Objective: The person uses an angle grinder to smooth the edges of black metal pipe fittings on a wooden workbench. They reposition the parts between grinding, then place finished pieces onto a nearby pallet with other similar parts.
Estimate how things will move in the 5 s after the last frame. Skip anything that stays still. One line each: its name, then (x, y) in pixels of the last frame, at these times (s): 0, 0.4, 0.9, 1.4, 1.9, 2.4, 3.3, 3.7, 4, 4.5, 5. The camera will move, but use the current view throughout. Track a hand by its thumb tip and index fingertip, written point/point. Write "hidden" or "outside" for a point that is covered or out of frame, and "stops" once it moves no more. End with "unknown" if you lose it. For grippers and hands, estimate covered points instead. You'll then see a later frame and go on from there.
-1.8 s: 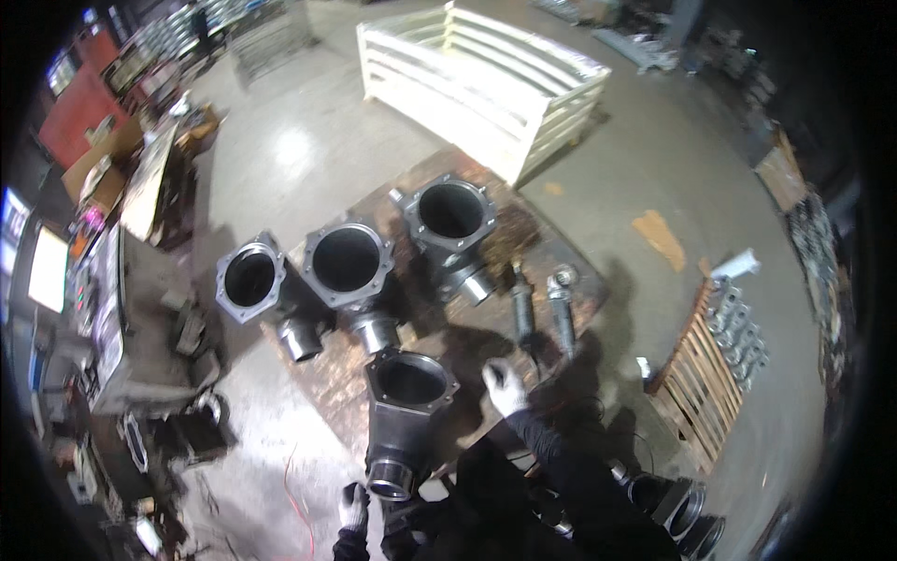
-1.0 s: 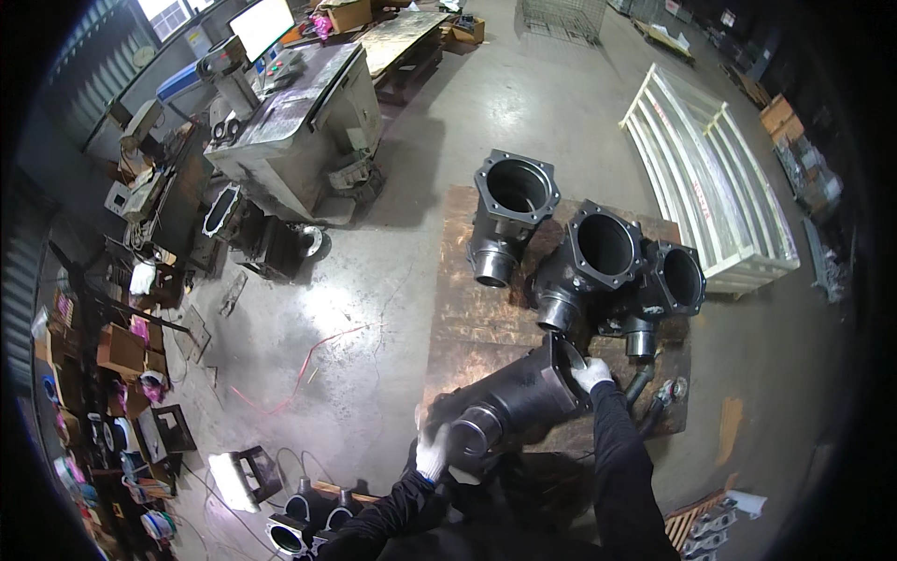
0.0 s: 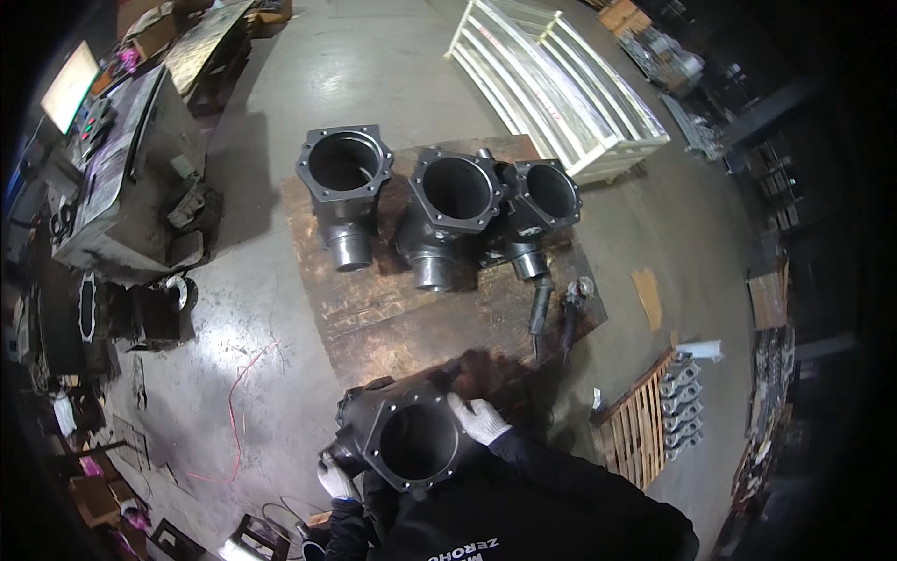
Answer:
black flanged metal pipe fitting: (406, 428) (393, 442) (379, 439) (491, 362) (542, 325) (536, 332) (536, 317) (552, 315) stops
angle grinder with wire brush: (573, 311) (573, 311) (573, 311) (573, 311) (573, 311) (565, 317) (593, 404) (649, 450) (682, 523) outside outside
left hand: (322, 452)/(330, 454) (309, 454)/(323, 453) (327, 439)/(337, 437) (400, 372)/(411, 371) (430, 335)/(440, 336) (420, 356)/(431, 359) (380, 333)/(387, 345) (416, 291)/(418, 304) (359, 303)/(355, 310) (294, 366)/(295, 377) (312, 337)/(304, 354)
right hand: (448, 400)/(452, 406) (432, 368)/(454, 358) (407, 388)/(404, 393) (517, 330)/(515, 336) (577, 319)/(564, 331) (541, 342)/(555, 340) (555, 407)/(556, 416) (605, 452)/(606, 463) (646, 511)/(643, 522) outside outside

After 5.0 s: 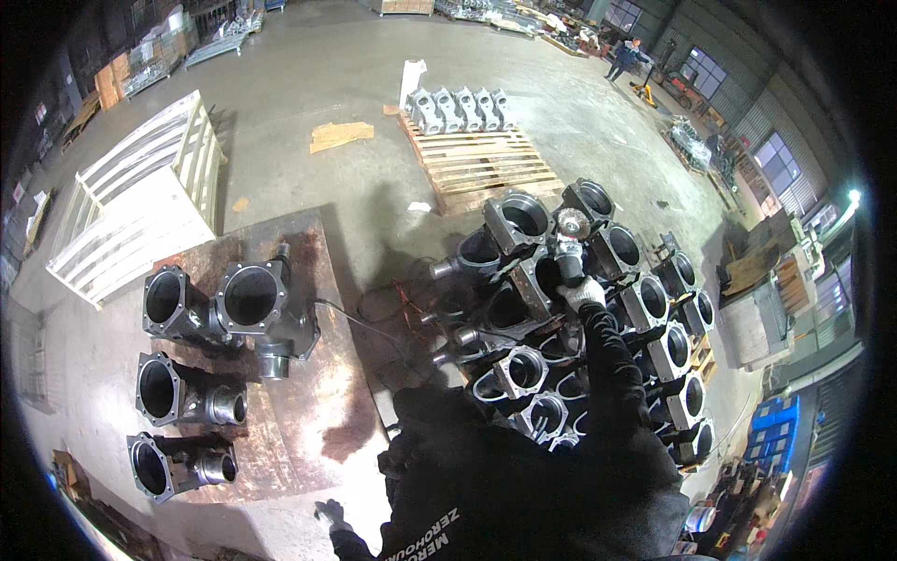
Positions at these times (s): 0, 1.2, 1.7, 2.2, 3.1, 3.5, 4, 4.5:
black flanged metal pipe fitting: (266, 304) (266, 304) (266, 304) (266, 309) (264, 307) (263, 302) (260, 299) (307, 344)
angle grinder with wire brush: (570, 250) (505, 213) (505, 213) (505, 213) (505, 213) (505, 213) (505, 213) hidden
straight die grinder: (263, 277) (263, 277) (263, 277) (285, 264) (534, 181) (526, 200) (526, 228) hidden
left hand: (308, 497)/(323, 506) (261, 431)/(260, 429) (243, 328)/(221, 339) (240, 335)/(217, 346) (241, 323)/(220, 327) (244, 317)/(222, 324) (246, 322)/(223, 326) (271, 404)/(275, 412)
right hand: (559, 289)/(579, 285) (370, 285)/(376, 268) (302, 306)/(301, 298) (304, 299)/(307, 284) (527, 204)/(551, 208) (519, 215)/(535, 212) (422, 232)/(436, 204) (294, 263)/(297, 272)

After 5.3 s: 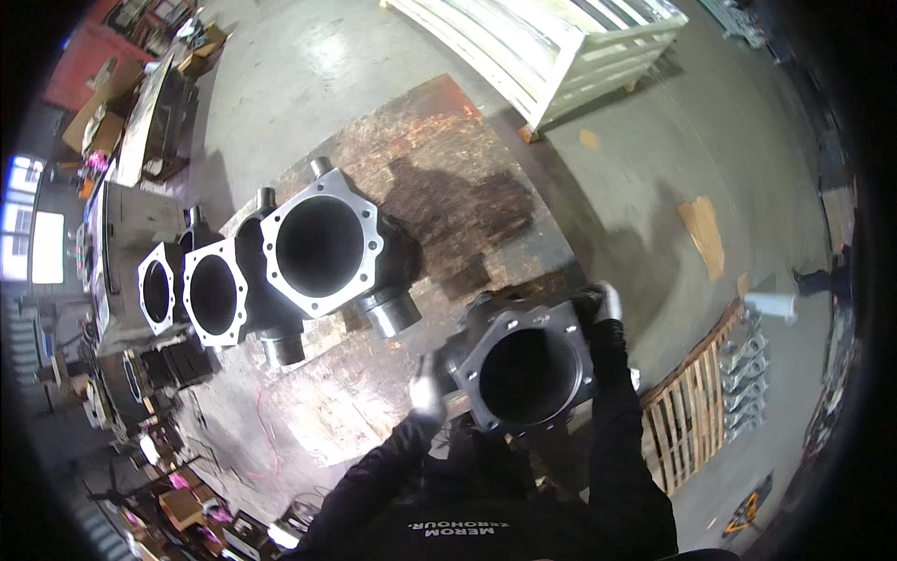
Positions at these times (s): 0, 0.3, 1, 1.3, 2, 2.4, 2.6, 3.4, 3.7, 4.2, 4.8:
black flanged metal pipe fitting: (519, 362) (580, 304) (574, 284) stops
left hand: (431, 356)/(441, 351) (494, 261)/(494, 275) (321, 472)/(317, 473) (295, 489)/(296, 489) (308, 555)/(311, 554) outside outside outside stops
right hand: (590, 287)/(587, 291) (634, 309)/(623, 309) (575, 371)/(565, 370) (525, 404)/(514, 395) (397, 468)/(399, 461) (357, 496)/(356, 488) (331, 499)/(328, 492) (317, 510)/(316, 505) (319, 510)/(320, 508) (321, 504)/(322, 502) (289, 497)/(284, 491)

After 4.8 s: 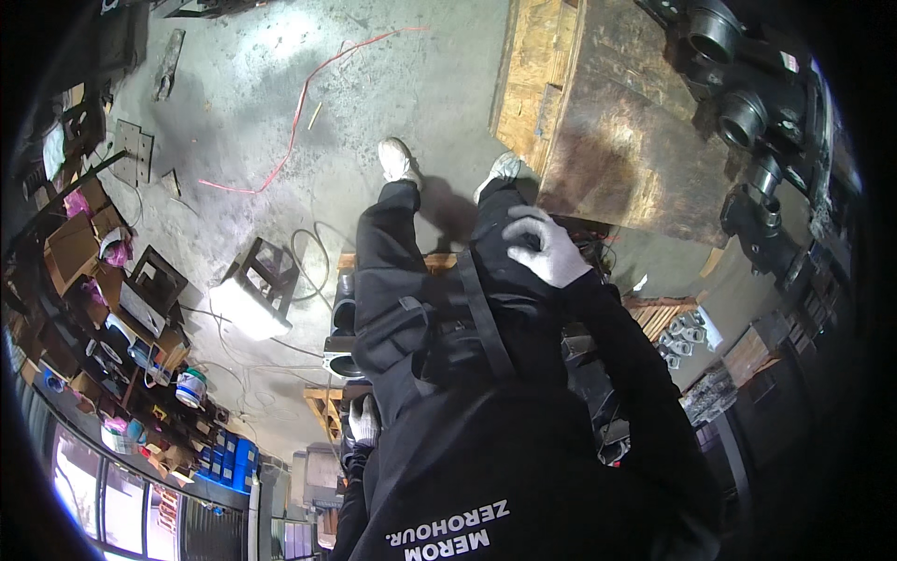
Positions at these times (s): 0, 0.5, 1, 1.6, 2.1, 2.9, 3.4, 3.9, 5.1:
left hand: (366, 399)/(368, 395) (351, 384)/(350, 381) (342, 369)/(342, 366) (352, 276)/(351, 269) (379, 262)/(375, 257) (346, 233)/(343, 234) (286, 230)/(289, 239) (332, 218)/(319, 192) (448, 356)/(449, 351)
right hand: (516, 255)/(511, 241) (513, 341)/(510, 325) (516, 325)/(515, 317) (585, 283)/(601, 251) (587, 298)/(595, 277) (570, 301)/(580, 281) (570, 293)/(577, 275) (552, 284)/(543, 257) (420, 414)/(429, 392)

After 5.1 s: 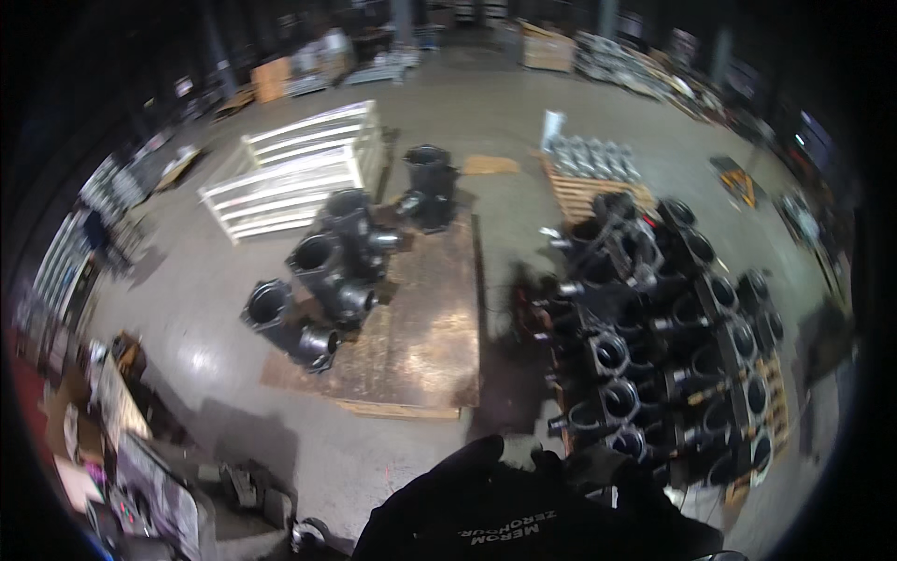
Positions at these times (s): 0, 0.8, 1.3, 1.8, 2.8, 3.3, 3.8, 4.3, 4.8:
left hand: (529, 471)/(535, 466) (536, 505)/(542, 499) (551, 476)/(550, 472) (435, 494)/(431, 498) (403, 460)/(404, 460) (412, 457)/(414, 458) (415, 455)/(416, 455) (441, 463)/(441, 464) (474, 494)/(474, 491)
right hand: (571, 482)/(565, 474) (556, 511)/(558, 500) (579, 504)/(578, 494) (611, 514)/(612, 516) (548, 559)/outside (575, 531)/(576, 532) (603, 534)/(608, 543) (665, 506)/(669, 514) (613, 529)/(615, 536)

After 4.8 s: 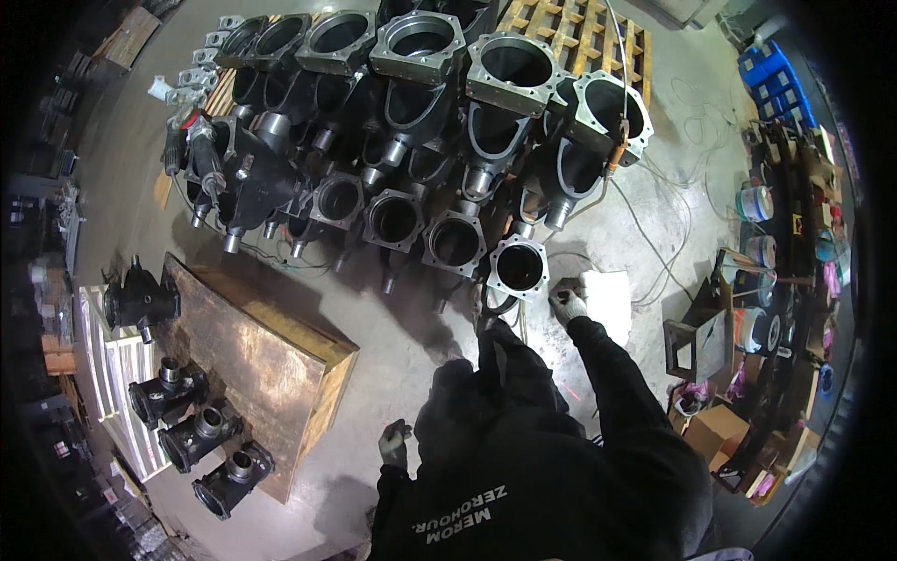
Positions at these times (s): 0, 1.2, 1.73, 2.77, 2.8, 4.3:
black flanged metal pipe fitting: (514, 276) (514, 276) (525, 276) (526, 294) (526, 296) (492, 339)
left hand: (399, 427)/(400, 420) (453, 433)/(453, 430) (500, 371)/(502, 375) (488, 330)/(490, 327) (485, 333)/(487, 331) (459, 368)/(459, 368)
right hand: (547, 298)/(560, 294) (573, 255)/(580, 252) (559, 266)/(563, 242) (572, 263)/(577, 255) (568, 268)/(573, 259) (535, 280)/(542, 276)

